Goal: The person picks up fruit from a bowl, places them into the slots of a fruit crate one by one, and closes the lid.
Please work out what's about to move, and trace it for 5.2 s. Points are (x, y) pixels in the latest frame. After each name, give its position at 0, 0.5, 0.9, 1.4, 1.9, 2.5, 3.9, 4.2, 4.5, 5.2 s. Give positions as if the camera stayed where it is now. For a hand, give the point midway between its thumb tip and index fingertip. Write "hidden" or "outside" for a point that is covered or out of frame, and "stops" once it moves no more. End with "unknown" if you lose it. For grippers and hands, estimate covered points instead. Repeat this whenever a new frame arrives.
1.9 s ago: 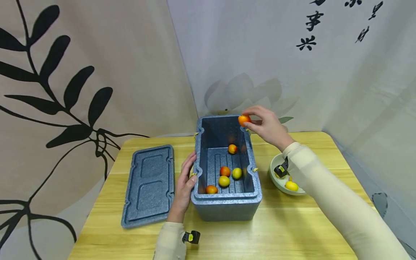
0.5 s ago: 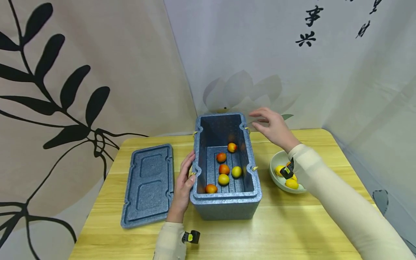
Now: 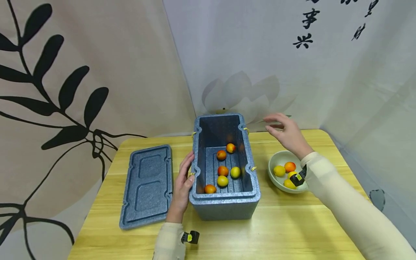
small yellow pear: (280, 171) (280, 171) (280, 171) (280, 171) (280, 171) (280, 171) (280, 170) (280, 166) (282, 157) (277, 141)
right hand: (260, 124) (273, 130) (277, 138) (277, 145) (277, 157) (274, 169) (273, 169) (273, 165) (275, 157) (272, 141)

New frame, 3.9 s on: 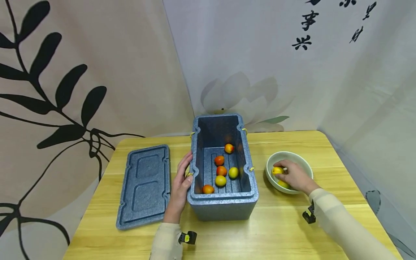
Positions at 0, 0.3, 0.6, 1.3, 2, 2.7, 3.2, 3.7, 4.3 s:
small yellow pear: (278, 170) (278, 166) (280, 158) (276, 142) (263, 128) (247, 121) (234, 119) (228, 124) (233, 162)
right hand: (271, 170) (271, 166) (273, 157) (270, 141) (257, 128) (242, 121) (229, 119) (223, 121) (238, 121)

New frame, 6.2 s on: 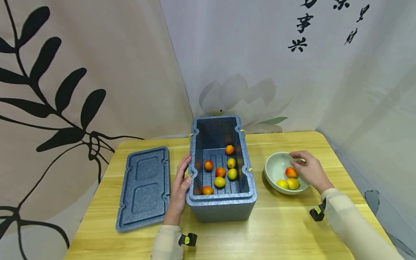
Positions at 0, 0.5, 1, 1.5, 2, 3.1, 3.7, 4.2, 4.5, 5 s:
small red-orange fruit: (291, 173) (291, 173) (290, 172) (289, 171) (289, 170) (288, 169) (283, 162) (280, 153) (277, 151) (269, 144)
right hand: (286, 158) (284, 166) (281, 168) (282, 170) (282, 170) (281, 168) (276, 161) (275, 153) (271, 150) (263, 143)

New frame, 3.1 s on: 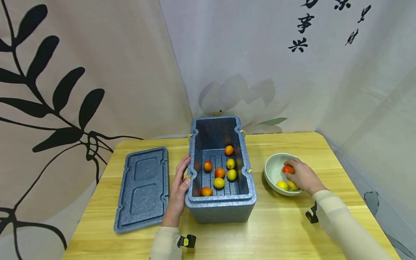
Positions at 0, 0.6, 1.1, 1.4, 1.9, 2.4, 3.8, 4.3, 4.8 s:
small red-orange fruit: (288, 170) (283, 163) (280, 154) (277, 152) (269, 144) (260, 138) (235, 127) (226, 126) (220, 151)
right hand: (280, 169) (276, 162) (274, 154) (270, 151) (263, 144) (254, 138) (231, 127) (221, 125) (219, 125)

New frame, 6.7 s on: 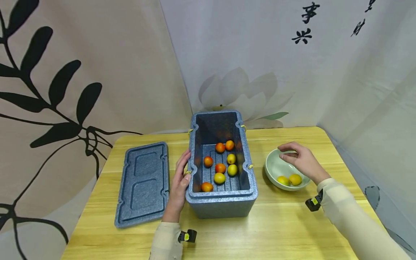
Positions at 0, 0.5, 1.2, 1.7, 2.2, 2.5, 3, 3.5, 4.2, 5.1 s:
small yellow lemon: (283, 181) (283, 181) (281, 179) (278, 175) (275, 160) (274, 151) (270, 140) (260, 129) (248, 122) (230, 123)
right hand: (275, 152) (272, 169) (274, 181) (270, 175) (268, 158) (269, 149) (265, 138) (255, 127) (242, 119) (224, 121)

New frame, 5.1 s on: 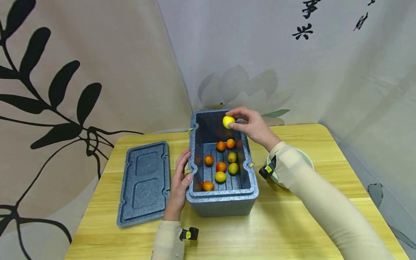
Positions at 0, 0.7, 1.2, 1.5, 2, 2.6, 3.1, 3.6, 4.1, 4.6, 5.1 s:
small yellow lemon: (229, 122) (230, 154) stops
right hand: (224, 120) (232, 120) (246, 119) (252, 121) (263, 124) (276, 133) (285, 148) (284, 157) (283, 163) (281, 165) (278, 162)

